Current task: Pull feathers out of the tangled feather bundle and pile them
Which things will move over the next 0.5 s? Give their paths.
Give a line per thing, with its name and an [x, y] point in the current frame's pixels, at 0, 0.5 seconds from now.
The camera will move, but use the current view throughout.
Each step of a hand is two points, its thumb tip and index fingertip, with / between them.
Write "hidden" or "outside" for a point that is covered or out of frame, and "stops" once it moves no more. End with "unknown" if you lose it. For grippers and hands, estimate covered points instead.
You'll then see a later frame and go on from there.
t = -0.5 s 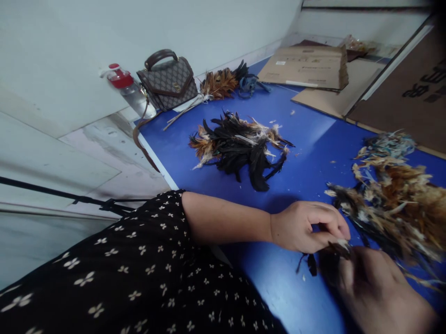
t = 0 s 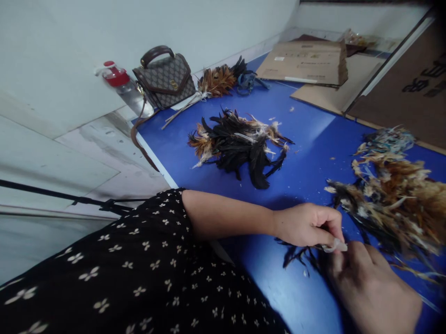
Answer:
left hand: [359, 269]/[336, 243] [356, 257]/[336, 236]

